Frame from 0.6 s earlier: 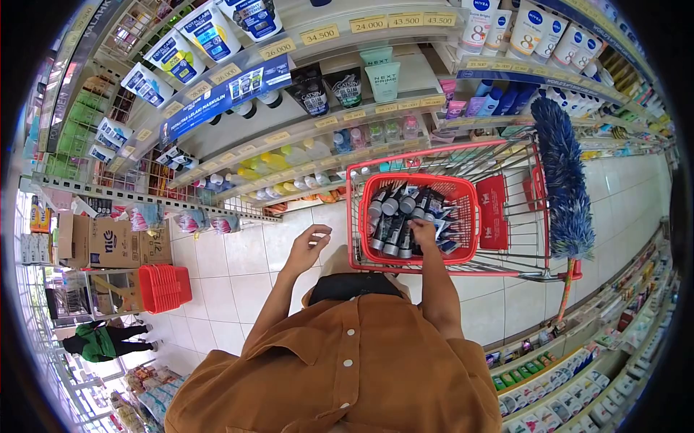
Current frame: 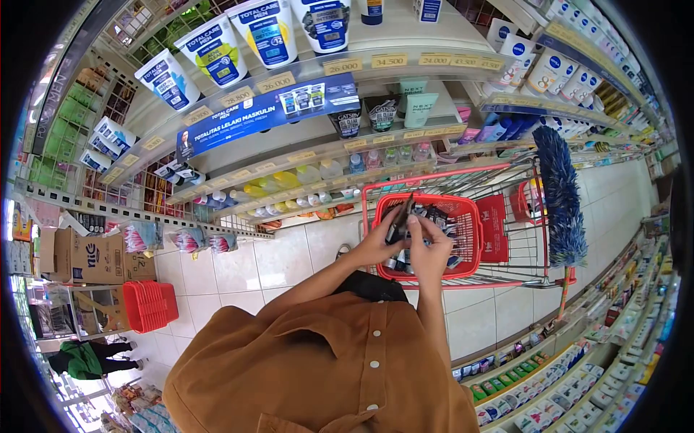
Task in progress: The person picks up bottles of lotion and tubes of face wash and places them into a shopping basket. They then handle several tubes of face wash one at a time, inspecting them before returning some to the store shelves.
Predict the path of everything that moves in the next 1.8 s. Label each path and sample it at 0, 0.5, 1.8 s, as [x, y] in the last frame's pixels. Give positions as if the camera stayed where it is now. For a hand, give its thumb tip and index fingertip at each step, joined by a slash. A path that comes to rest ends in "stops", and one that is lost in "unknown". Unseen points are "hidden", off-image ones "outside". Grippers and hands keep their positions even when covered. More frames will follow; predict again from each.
black and green face wash tube: [399, 220] [374, 217] [411, 160]
left hand: [407, 245]/[403, 208] [368, 215]/[377, 209] [376, 122]/[376, 103]
right hand: [415, 219]/[413, 219] [390, 215]/[391, 211] [426, 195]/[425, 173]

